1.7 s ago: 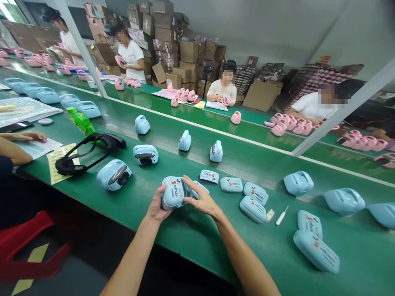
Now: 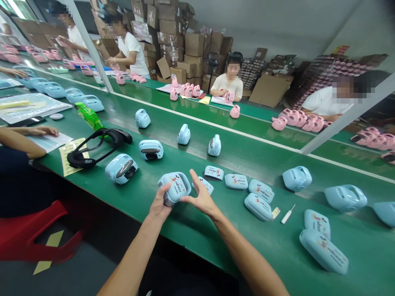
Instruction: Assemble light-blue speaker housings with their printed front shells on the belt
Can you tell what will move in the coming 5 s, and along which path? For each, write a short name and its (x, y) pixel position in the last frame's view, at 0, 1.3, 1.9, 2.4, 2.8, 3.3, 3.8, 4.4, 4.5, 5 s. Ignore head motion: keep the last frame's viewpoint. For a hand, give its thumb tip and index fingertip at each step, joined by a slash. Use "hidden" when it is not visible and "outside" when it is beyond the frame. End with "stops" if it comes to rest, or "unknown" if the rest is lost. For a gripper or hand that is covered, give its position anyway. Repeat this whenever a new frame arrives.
light-blue speaker with printed front: (174, 187) (167, 188) (195, 176) (173, 197) (174, 196) (233, 146) (225, 143) stops
light-blue printed front shell: (206, 186) (206, 186) (206, 186) (206, 186) (206, 186) (206, 186) (206, 186) (183, 171) (180, 172) (187, 181)
black mesh insert: hidden (208, 198) (208, 198) (208, 198) (208, 198) (208, 198) (208, 198) (199, 188) (199, 190) (196, 167)
left hand: (174, 183)/(173, 177) (150, 175)/(161, 178) (186, 191)/(179, 169) (179, 206)/(173, 188) (179, 204)/(173, 187) (175, 192)/(173, 187) (199, 192)/(201, 179) (175, 167)/(182, 165) (171, 169)/(180, 166) (182, 177)/(184, 174)
right hand: (177, 199)/(185, 172) (175, 173)/(172, 180) (203, 169)/(203, 171) (188, 183)/(175, 188) (178, 187)/(174, 188) (235, 140)/(233, 143) (225, 161)/(226, 159) (206, 188)/(204, 186) (208, 188)/(204, 186) (205, 169)/(201, 168)

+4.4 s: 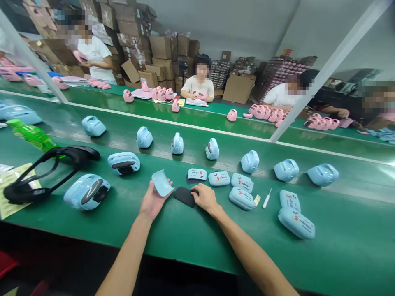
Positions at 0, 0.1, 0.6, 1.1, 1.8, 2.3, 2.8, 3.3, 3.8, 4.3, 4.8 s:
light-blue speaker housing: (250, 162) (250, 162) (250, 162) (250, 162) (250, 162) (250, 162) (250, 162) (250, 162) (250, 162) (250, 162) (238, 160)
light-blue printed front shell: (162, 183) (160, 184) (169, 192) (168, 203) (174, 197) (178, 193) (180, 195) (202, 175) (216, 168) (247, 153) (270, 149)
black mesh insert: (184, 196) (184, 198) (177, 175) (167, 189) (175, 195) (178, 191) (180, 193) (201, 177) (215, 167) (247, 153) (269, 149)
left hand: (155, 180)/(163, 176) (151, 182)/(161, 177) (164, 189)/(166, 184) (169, 192)/(169, 189) (177, 198)/(173, 186) (176, 194)/(175, 186) (175, 192)/(176, 184) (196, 170)/(195, 164) (208, 172)/(206, 159) (215, 160)/(210, 147) unknown
right hand: (192, 194)/(189, 192) (193, 194)/(190, 192) (187, 175)/(183, 175) (172, 200)/(168, 200) (181, 188)/(178, 182) (187, 187)/(182, 182) (189, 182)/(185, 184) (210, 171)/(197, 170) (223, 165)/(213, 162) (257, 155)/(247, 148) (282, 152)/(269, 143)

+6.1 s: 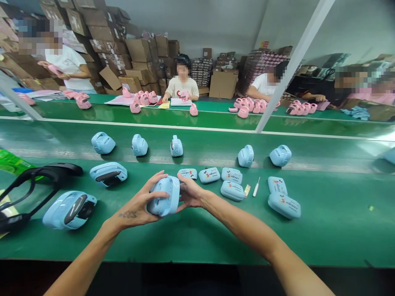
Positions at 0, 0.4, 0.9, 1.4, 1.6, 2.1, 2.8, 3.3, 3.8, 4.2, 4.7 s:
light-blue speaker housing: (164, 196) (151, 194) (151, 197) (156, 194) (154, 193) (162, 202) (166, 204) (162, 205) (163, 210) (165, 211) (160, 201)
light-blue printed front shell: (179, 187) (167, 197) (165, 201) (168, 192) (164, 190) (164, 201) (167, 204) (171, 203) (173, 208) (173, 209) (161, 202)
left hand: (161, 212)/(168, 198) (157, 211)/(147, 189) (157, 215)/(147, 193) (160, 199)/(156, 184) (163, 199)/(152, 185) (157, 194)/(162, 192) (161, 194)/(167, 192) (166, 195)/(163, 190) (168, 202)/(162, 195) (168, 202)/(164, 196) (157, 199)/(157, 191)
right hand: (177, 173)/(163, 190) (163, 213)/(166, 182) (157, 218)/(164, 185) (167, 197)/(167, 186) (167, 201)/(165, 195) (167, 225)/(159, 188) (175, 219)/(166, 186) (170, 227)/(162, 189) (174, 232)/(161, 199) (172, 237)/(161, 199) (170, 211)/(173, 181)

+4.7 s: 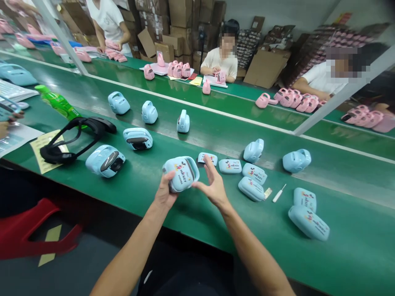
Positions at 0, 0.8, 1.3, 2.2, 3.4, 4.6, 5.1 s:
light-blue speaker housing: (181, 173) (177, 182) (177, 180) (215, 130) (212, 125) stops
light-blue speaker housing: (254, 150) (254, 150) (254, 150) (254, 150) (188, 171) (176, 178) (176, 178)
light-blue printed front shell: (207, 158) (207, 158) (207, 158) (207, 158) hidden (220, 146) (209, 157)
black mesh insert: hidden hidden (203, 164) (203, 164) hidden (202, 162) (209, 154)
left hand: (178, 171)/(178, 164) (182, 187)/(175, 170) (162, 169)/(176, 171) (170, 170)/(170, 169) (163, 162)/(180, 153) (196, 166)/(197, 158) (200, 149)/(207, 156)
right hand: (190, 187)/(196, 159) (192, 168)/(184, 168) (194, 167)/(185, 170) (216, 128)/(214, 131) (193, 154)/(199, 160) (224, 146)/(218, 144) (215, 149)/(206, 152)

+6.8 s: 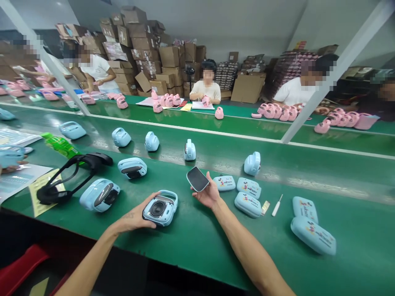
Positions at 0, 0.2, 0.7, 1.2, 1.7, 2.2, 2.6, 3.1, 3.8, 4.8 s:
light-blue speaker housing: (160, 209) (159, 209) (171, 192) (165, 190) (167, 205) (169, 201) (169, 204) (168, 208) (165, 195) (174, 197)
light-blue printed front shell: (197, 179) (198, 183) (188, 193) (183, 198) (176, 204) (167, 201) (174, 207) (178, 208) (168, 196) (210, 181)
left hand: (153, 226)/(159, 193) (160, 222)/(159, 194) (168, 200)/(176, 189) (175, 200)/(165, 178) (170, 195)/(170, 190) (162, 191)/(171, 188) (171, 197)/(166, 189) (174, 199)/(168, 193) (164, 194)/(158, 189) (161, 189)/(175, 190)
right hand: (206, 173)/(193, 175) (207, 174)/(191, 177) (186, 176)/(176, 188) (177, 188)/(178, 206) (172, 229)/(171, 188) (188, 200)/(182, 176) (172, 231)/(167, 191) (177, 231)/(169, 196) (182, 198)/(185, 184) (188, 187)/(182, 189)

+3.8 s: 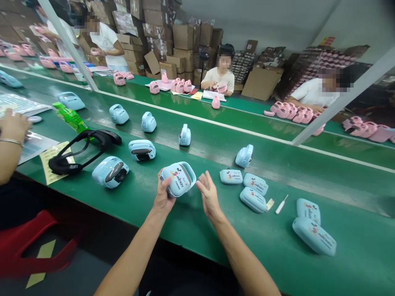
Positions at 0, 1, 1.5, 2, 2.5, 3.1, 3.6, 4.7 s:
light-blue speaker housing: (178, 178) (184, 181) (241, 160) (266, 156) (262, 155) stops
light-blue speaker housing: (244, 156) (244, 156) (244, 156) (244, 156) (234, 146) (198, 177) (198, 180) (192, 180)
light-blue printed front shell: (178, 180) (219, 171) (236, 167) hidden hidden hidden hidden hidden
light-blue printed front shell: (253, 199) (253, 199) (253, 199) (253, 199) (253, 199) (253, 192) (257, 181) (187, 180)
left hand: (175, 178)/(167, 172) (170, 173)/(182, 176) (177, 169)/(178, 166) (182, 175)/(183, 174) (184, 174)/(183, 174) (176, 171)/(185, 166) (183, 172)/(186, 170) (186, 175)/(185, 172)
right hand: (192, 184)/(194, 171) (197, 174)/(189, 175) (246, 155)/(243, 159) (267, 153)/(274, 151) (231, 141)/(225, 139) (245, 192)/(245, 181) (260, 180)/(250, 179) (204, 189)/(203, 173)

